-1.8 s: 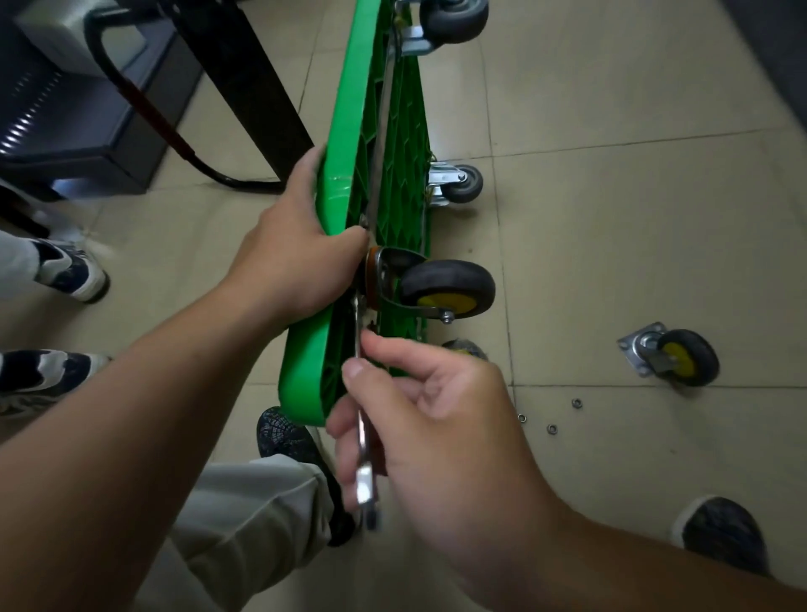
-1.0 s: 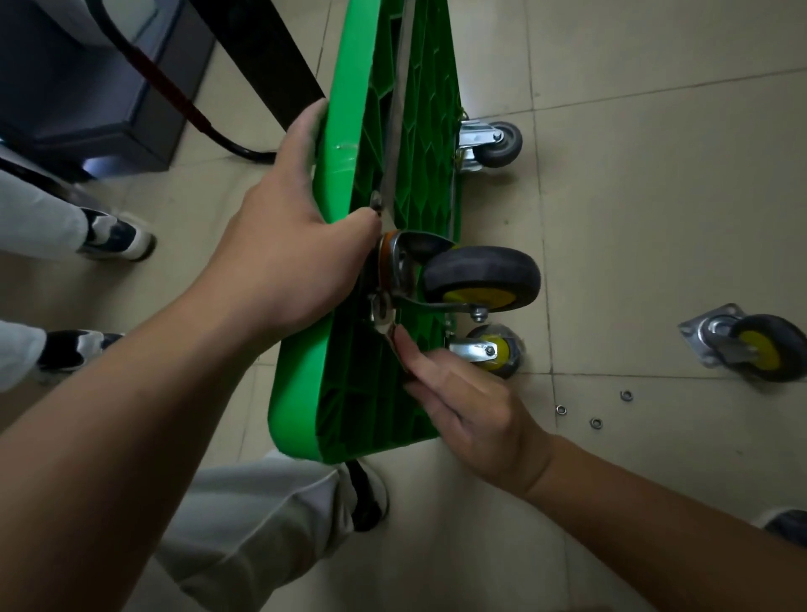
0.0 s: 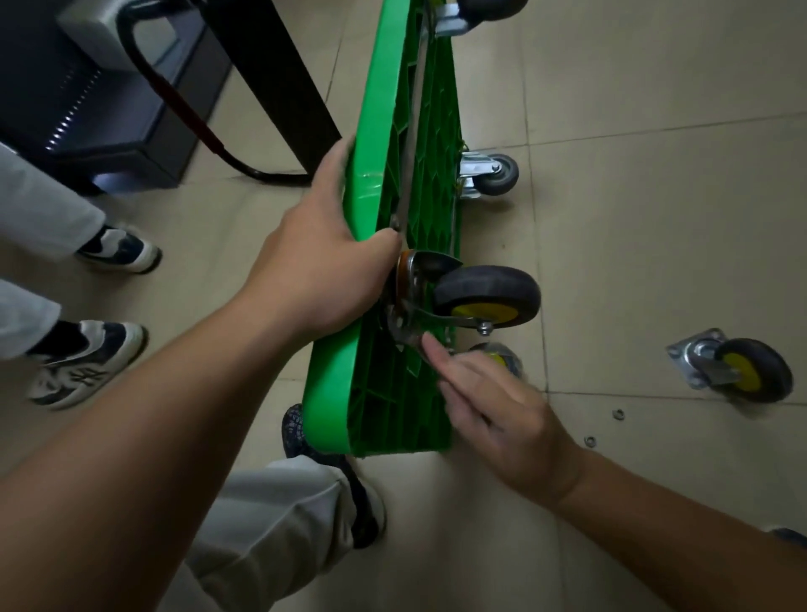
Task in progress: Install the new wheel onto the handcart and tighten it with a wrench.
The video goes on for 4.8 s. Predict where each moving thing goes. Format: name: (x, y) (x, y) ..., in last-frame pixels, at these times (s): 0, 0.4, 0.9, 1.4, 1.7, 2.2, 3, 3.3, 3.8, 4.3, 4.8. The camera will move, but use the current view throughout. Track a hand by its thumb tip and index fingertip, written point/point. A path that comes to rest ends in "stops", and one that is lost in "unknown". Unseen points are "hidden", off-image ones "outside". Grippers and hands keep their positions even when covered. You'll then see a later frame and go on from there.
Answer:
silver open-ended wrench: (426, 360) (404, 365) (434, 424) (420, 357) (400, 408) (427, 407) (407, 408) (380, 480) (419, 369) (403, 391) (419, 443)
right hand: (443, 377)/(436, 327) (411, 388)/(405, 332) (425, 450)/(429, 362) (429, 368)/(420, 319) (391, 422)/(386, 343) (425, 435)/(422, 362) (397, 424)/(389, 346) (356, 485)/(342, 388) (422, 378)/(411, 311) (400, 413)/(392, 341) (414, 456)/(401, 383)

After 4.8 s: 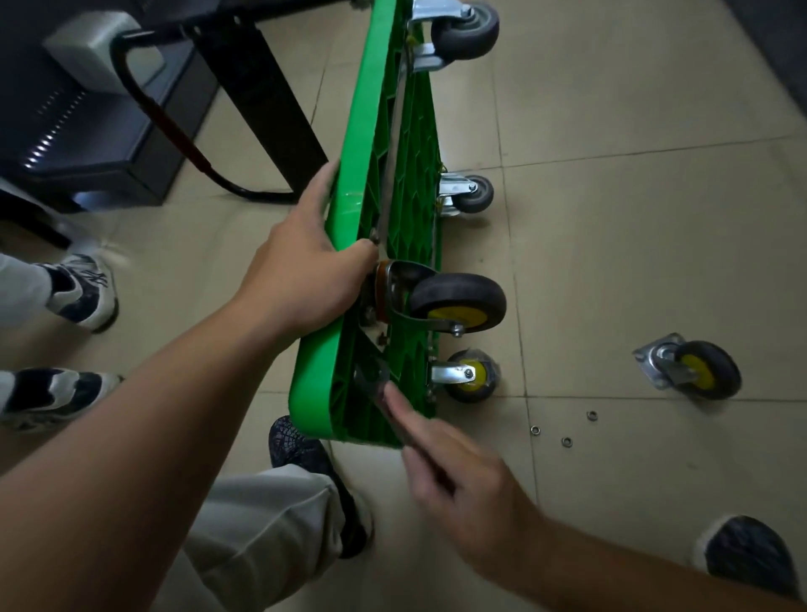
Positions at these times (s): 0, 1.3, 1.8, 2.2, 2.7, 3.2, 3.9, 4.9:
silver open-ended wrench: (406, 432) (404, 364) (411, 371) (396, 361) (387, 355) (462, 375) (487, 430) (488, 442)
green handcart with black handle: (383, 227) (387, 228) (386, 225) (385, 227) (378, 225) (391, 223) (355, 212) (348, 207)
left hand: (373, 241)/(346, 145) (373, 238)/(359, 143) (375, 238)/(358, 143) (374, 240)/(355, 143) (364, 237)/(340, 142) (394, 296)/(332, 179) (278, 288)/(281, 184) (261, 285)/(263, 194)
right hand: (401, 444)/(388, 377) (396, 379)/(396, 305) (409, 374)/(400, 330) (392, 366)/(388, 377) (387, 363)/(389, 400) (458, 382)/(464, 392) (491, 447)/(489, 441) (517, 439)/(531, 418)

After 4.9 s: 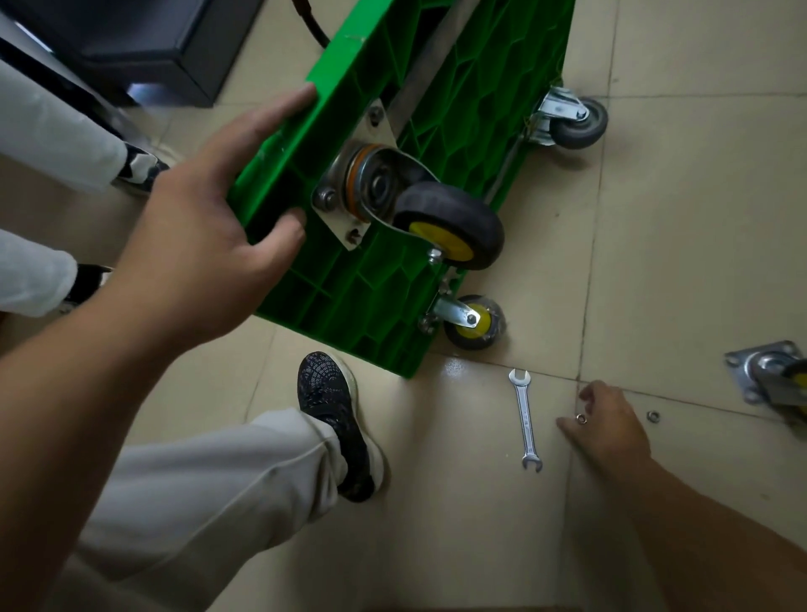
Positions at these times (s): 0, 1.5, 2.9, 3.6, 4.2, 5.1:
green handcart with black handle: (422, 120) (480, 102) stops
small steel nut: (581, 418) (458, 258) stops
left hand: (297, 217)/(307, 85) (464, 121)/(435, 7) (483, 181)/(482, 21) (485, 183)/(472, 27) (479, 183)/(463, 25) (478, 182)/(465, 25)
right hand: (560, 425)/(581, 406) (460, 278)/(466, 260) (463, 271)/(463, 270) (462, 273)/(461, 268) (460, 275)/(463, 267) (459, 281)/(459, 273)

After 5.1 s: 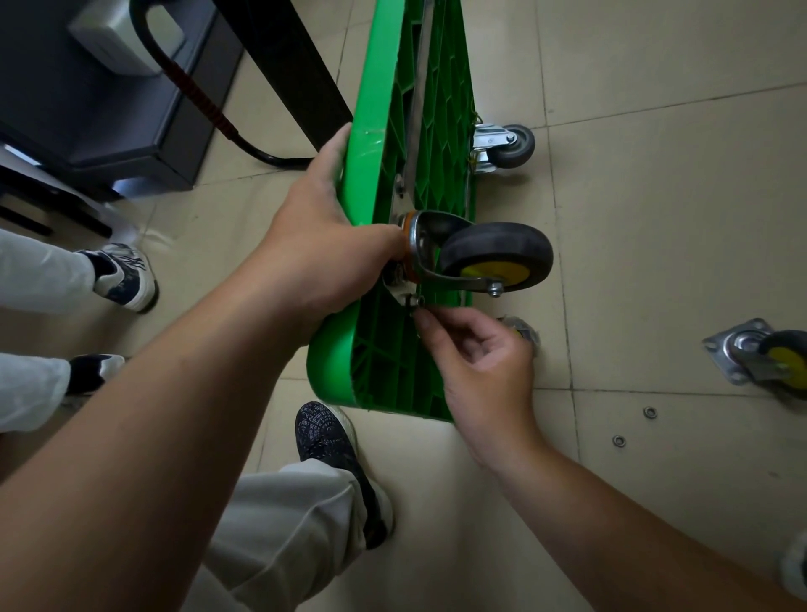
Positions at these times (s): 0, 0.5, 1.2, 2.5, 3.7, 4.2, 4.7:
silver open-ended wrench: hidden hidden hidden hidden (529, 455) (460, 348) (433, 350)
right hand: (424, 321)/(422, 313) (419, 326)/(432, 306) (421, 312)/(429, 300) (444, 316)/(447, 310) (546, 471)/(545, 477) (469, 384)/(469, 331) (441, 377)/(436, 321)

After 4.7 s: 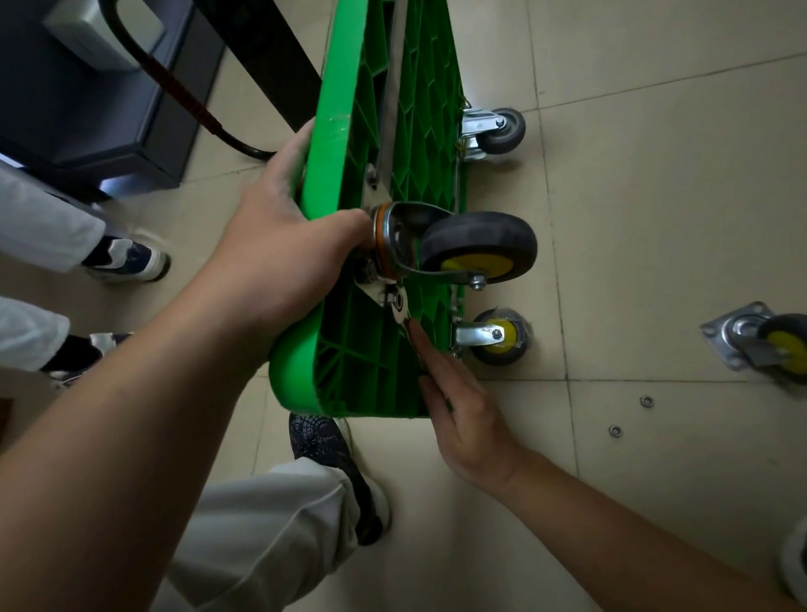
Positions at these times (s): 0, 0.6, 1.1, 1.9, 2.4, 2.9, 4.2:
silver open-ended wrench: (416, 347) (388, 369) (438, 354) (417, 360) (394, 382) (441, 365) (402, 378)
right hand: (426, 374)/(418, 317) (367, 381)/(381, 301) (443, 375)/(440, 314) (421, 384)/(416, 318) (382, 390)/(383, 312) (441, 383)/(434, 318) (380, 390)/(393, 302)

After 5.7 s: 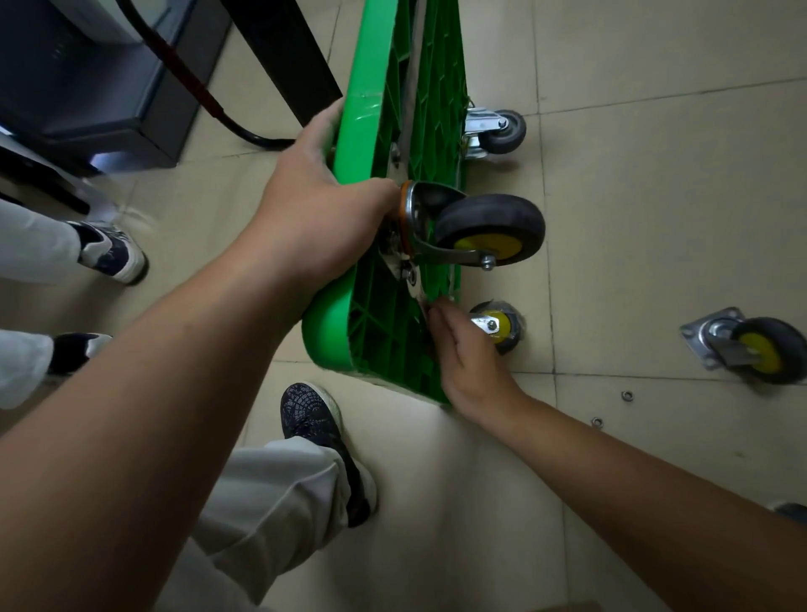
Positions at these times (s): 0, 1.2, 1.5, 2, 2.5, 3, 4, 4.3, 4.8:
silver open-ended wrench: (429, 315) (449, 379) (434, 391) (414, 413) (433, 394) (422, 428) (429, 389) (427, 390) (428, 431)
green handcart with black handle: (403, 149) (404, 179) (405, 189) (388, 202) (389, 200) (383, 206) stops
left hand: (397, 190)/(372, 91) (379, 256)/(346, 129) (381, 265)/(348, 139) (384, 270)/(355, 137) (383, 261)/(358, 128) (377, 254)/(349, 126) stops
right hand: (432, 314)/(417, 331) (461, 402)/(449, 351) (442, 417)/(432, 365) (422, 414)/(415, 360) (439, 411)/(428, 350) (413, 406)/(393, 402) (433, 400)/(428, 349) (427, 399)/(423, 351) (415, 397)/(402, 393)

